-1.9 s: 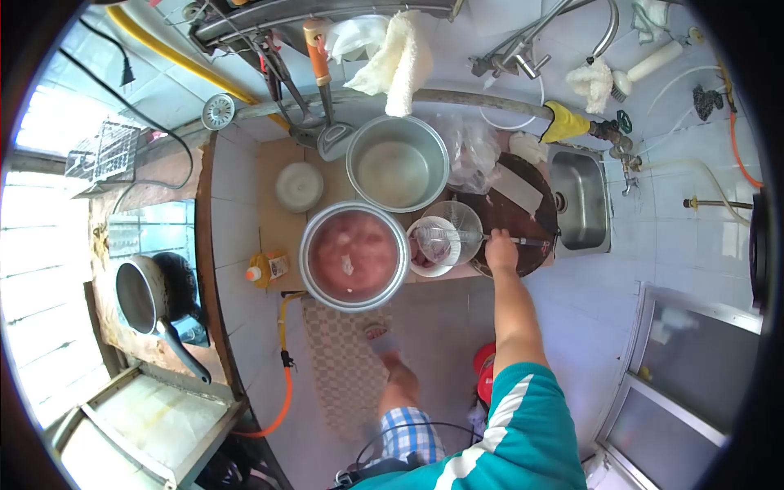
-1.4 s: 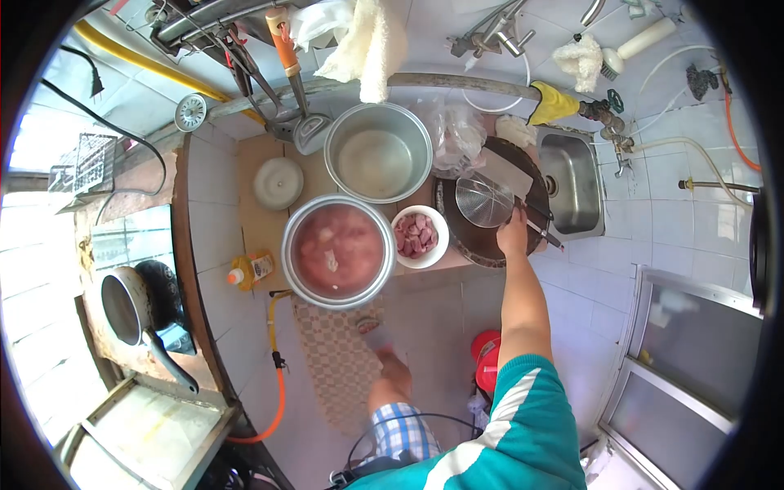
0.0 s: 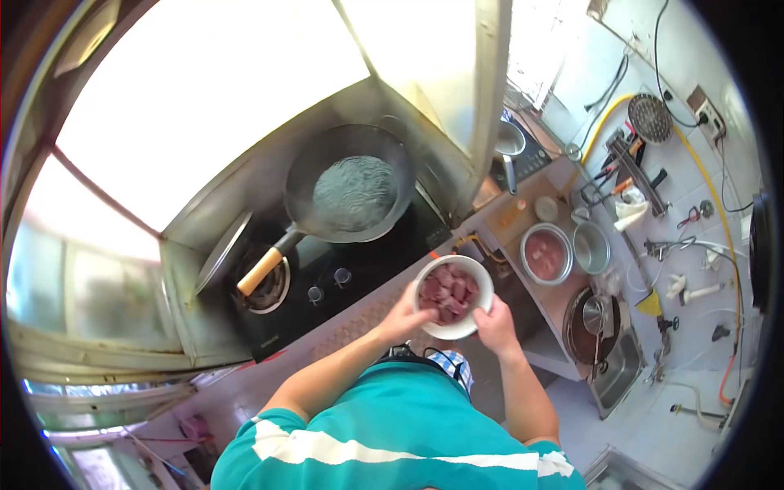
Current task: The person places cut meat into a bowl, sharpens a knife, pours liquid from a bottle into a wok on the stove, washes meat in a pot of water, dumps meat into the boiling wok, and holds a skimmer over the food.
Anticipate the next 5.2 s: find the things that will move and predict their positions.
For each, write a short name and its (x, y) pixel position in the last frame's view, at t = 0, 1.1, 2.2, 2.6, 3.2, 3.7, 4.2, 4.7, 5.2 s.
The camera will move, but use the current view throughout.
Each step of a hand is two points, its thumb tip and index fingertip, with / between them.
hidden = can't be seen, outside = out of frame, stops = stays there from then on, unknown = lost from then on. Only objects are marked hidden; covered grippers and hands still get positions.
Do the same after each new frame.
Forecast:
white bowl: (452, 296) (317, 166) (261, 344) (255, 335) (252, 334) (252, 334) hidden hidden hidden
portion of cut red meat chunks: (448, 293) (353, 192) (353, 192) (353, 192) (353, 192) hidden hidden hidden hidden
large steel wok lid: (223, 254) (223, 254) (204, 266) (189, 274) (309, 377) (551, 380) (553, 371) (587, 363) (618, 376)
left hand: (436, 313)/(431, 276) (303, 187)/(294, 152) (265, 360)/(270, 351) (255, 348)/(258, 345) (261, 405)/(258, 396) (490, 409)/(496, 389) (528, 377)/(531, 377) (563, 365)/(565, 365) (603, 373)/(601, 375)
right hand: (476, 306)/(473, 297) (494, 276)/(491, 258) (229, 262)/(229, 256) (231, 267)/(232, 266) (355, 388)/(342, 380) (535, 398)/(538, 395) (540, 413)/(553, 399) (638, 368)/(638, 368) (654, 384)/(652, 381)

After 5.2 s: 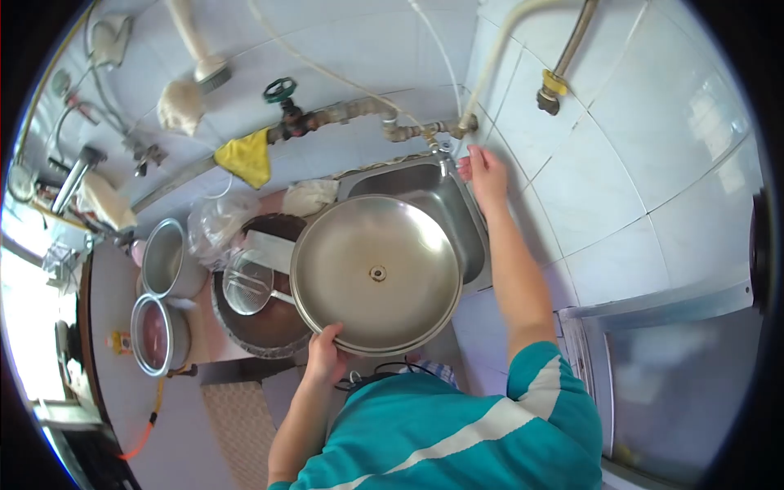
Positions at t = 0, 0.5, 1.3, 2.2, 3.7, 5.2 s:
large steel wok lid: (376, 273) (392, 261) (377, 258) (403, 256) (385, 225) outside
left hand: (336, 323)/(349, 318) (352, 308)/(362, 303) (340, 303)/(348, 299) (376, 300)/(382, 296) (363, 280)/(342, 244) outside
right hand: (470, 153)/(464, 155) (466, 150)/(459, 152) (429, 203)/(419, 205) (393, 186)/(395, 189) (445, 160)/(455, 168) (184, 472)/(184, 470)

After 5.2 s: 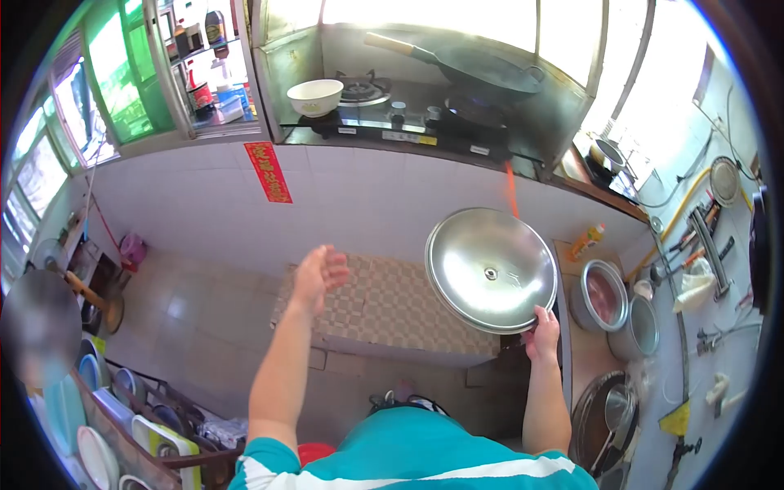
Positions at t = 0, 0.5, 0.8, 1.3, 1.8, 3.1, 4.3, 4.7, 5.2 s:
white bowl: (315, 98) (318, 93) (306, 92) (214, 172) (201, 149) (245, 117) stops
large steel wok lid: (491, 271) (469, 204) (409, 145) (352, 75) (355, 67) hidden hidden hidden (361, 65)
left hand: (321, 246)/(333, 248) (305, 93)/(299, 106) (293, 103)/(292, 103) (201, 195)/(207, 186) (193, 161)/(196, 158) (184, 257)/(190, 262) (182, 375)/(190, 378) (213, 389)/(223, 394) (239, 325)/(248, 323)
right hand: (537, 306)/(533, 302) (544, 222)/(537, 212) (485, 152)/(472, 149) (380, 82)/(381, 84) (368, 68)/(375, 81) (282, 258)/(288, 261) (156, 277)/(165, 274) (164, 310)/(167, 307) (152, 331)/(152, 329)

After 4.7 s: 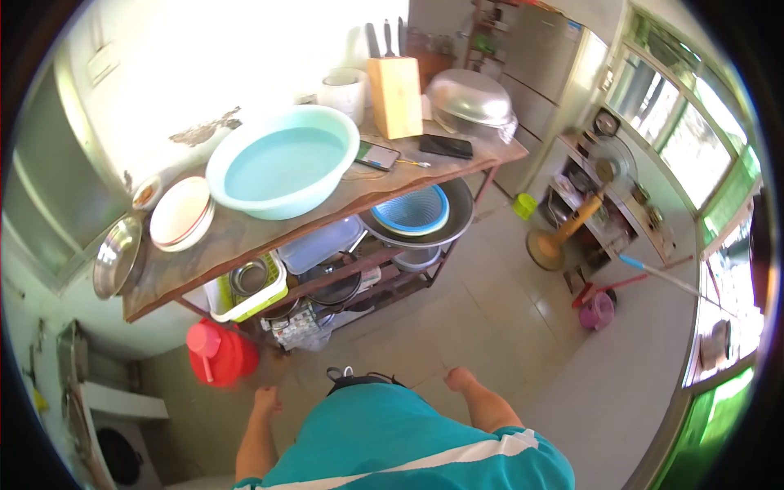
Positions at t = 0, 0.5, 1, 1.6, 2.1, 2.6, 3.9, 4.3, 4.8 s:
left hand: (274, 387)/(272, 387) (305, 462)/(308, 466) outside outside (193, 489)/(200, 489) (100, 469)/(104, 471) unknown
right hand: (440, 379)/(448, 380) (431, 344)/(438, 342) (306, 345)/(315, 347) (207, 389)/(214, 383) (108, 393)/(108, 390) (71, 397)/(67, 395) (65, 387)/(62, 387) (68, 401)/(64, 400) unknown

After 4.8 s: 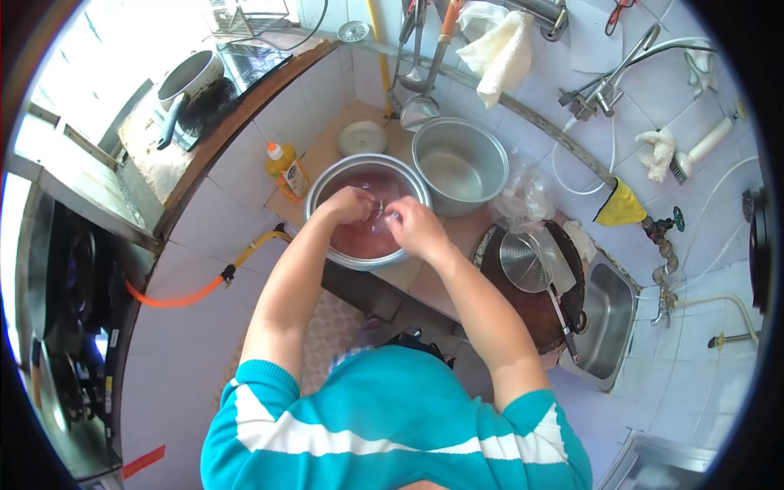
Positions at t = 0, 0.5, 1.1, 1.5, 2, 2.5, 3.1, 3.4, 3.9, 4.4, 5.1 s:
left hand: (369, 209)/(367, 209) (372, 197)/(376, 196) (370, 204)/(368, 202) (354, 201)/(352, 194) (345, 211)/(347, 203) (361, 197)/(359, 192) (350, 193)/(355, 198) (358, 195)/(359, 197) (342, 179)/(344, 196) (352, 216)/(352, 211) (366, 187)/(370, 204)
right hand: (389, 219)/(390, 212) (410, 208)/(413, 204) (374, 215)/(376, 218) (384, 211)/(388, 214) (372, 206)/(370, 193) (363, 206)/(358, 192) (363, 190)/(363, 197) (365, 186)/(365, 193) (366, 193)/(369, 195) (381, 208)/(381, 200) (375, 184)/(371, 179)

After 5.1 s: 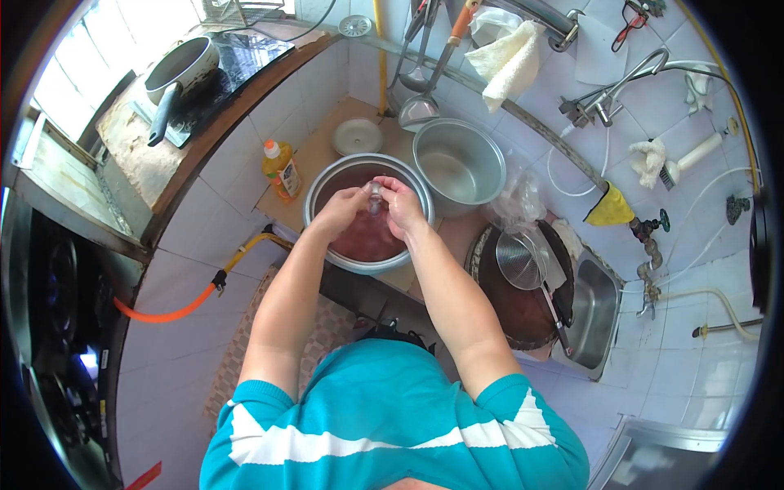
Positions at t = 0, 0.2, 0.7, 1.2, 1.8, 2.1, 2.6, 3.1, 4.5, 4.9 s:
left hand: (368, 188)/(371, 205) (371, 198)/(371, 212) (358, 187)/(352, 195) (354, 197)/(349, 200) (362, 213)/(355, 210) (362, 191)/(364, 202) (363, 197)/(362, 202) (369, 210)/(362, 201) (358, 190)/(360, 199) (361, 189)/(355, 194)
right hand: (377, 185)/(372, 179) (381, 185)/(377, 180) (381, 181)/(378, 176) (389, 198)/(389, 190) (370, 225)/(372, 216) (367, 195)/(366, 192) (371, 183)/(366, 199) (363, 209)/(374, 198) (370, 197)/(366, 209) (379, 191)/(386, 193)

